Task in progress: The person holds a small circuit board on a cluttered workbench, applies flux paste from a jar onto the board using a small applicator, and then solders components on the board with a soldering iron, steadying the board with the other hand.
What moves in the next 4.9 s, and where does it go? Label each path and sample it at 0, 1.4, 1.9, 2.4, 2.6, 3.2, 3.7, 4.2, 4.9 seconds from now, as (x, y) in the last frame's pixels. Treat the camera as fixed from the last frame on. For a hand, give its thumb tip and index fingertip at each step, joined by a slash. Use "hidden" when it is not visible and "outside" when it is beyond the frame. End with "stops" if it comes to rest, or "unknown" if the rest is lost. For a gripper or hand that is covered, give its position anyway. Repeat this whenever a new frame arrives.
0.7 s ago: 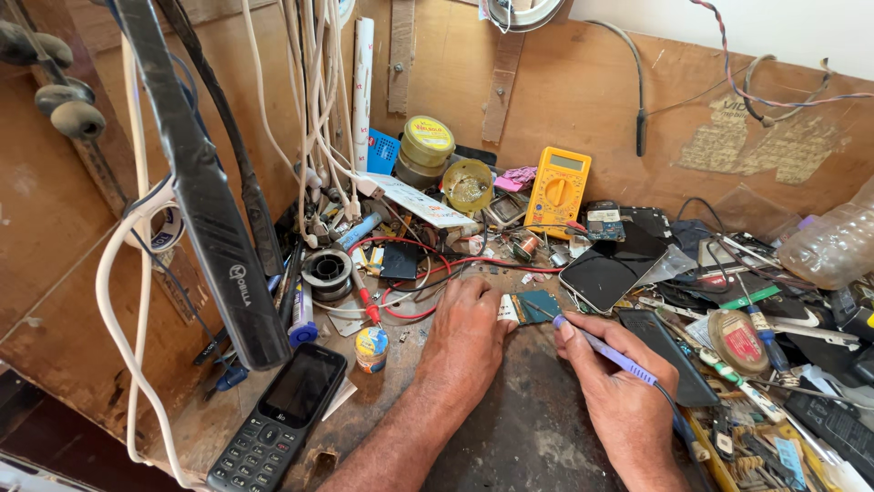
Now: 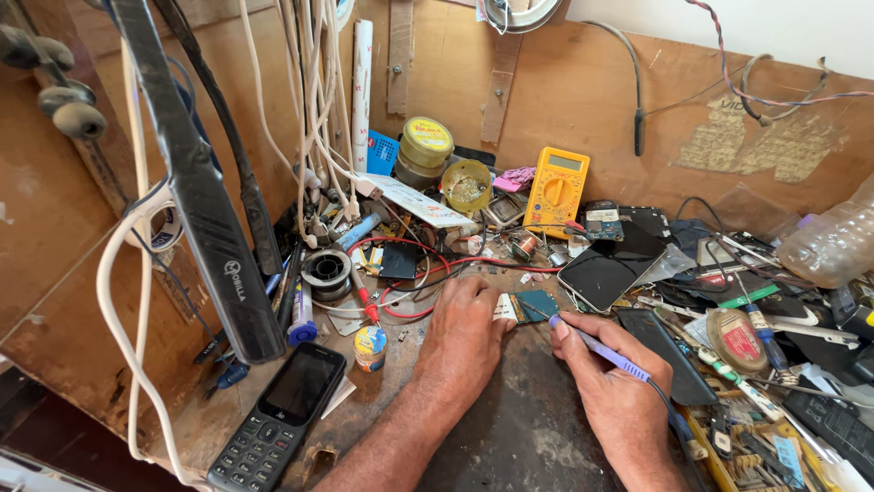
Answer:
purple soldering iron: (598, 347) (614, 346) (615, 351) (608, 356) (615, 349) (614, 339) (603, 341) stops
right hand: (562, 333)/(560, 317) (578, 327)/(578, 312) (577, 331)/(581, 320) (569, 336)/(571, 327) (580, 329)/(577, 324) (579, 325)/(576, 323) (566, 328)/(567, 320) stops

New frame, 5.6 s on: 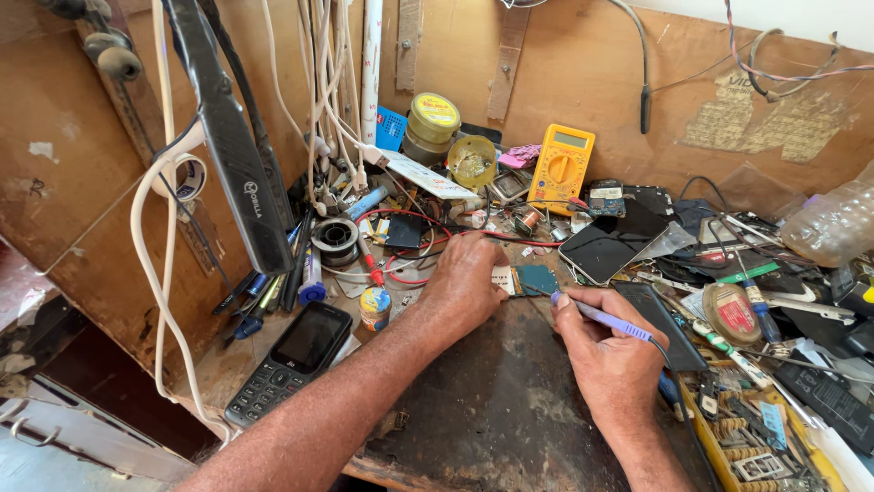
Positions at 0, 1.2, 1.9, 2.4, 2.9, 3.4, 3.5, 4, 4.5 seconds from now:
left hand: (501, 292)/(500, 265) (501, 290)/(497, 268) (507, 256)/(498, 255) (500, 253)/(497, 235) (502, 256)/(498, 237) (504, 259)/(494, 239) (502, 260)/(494, 240) (508, 267)/(497, 245) (505, 268)/(495, 249)

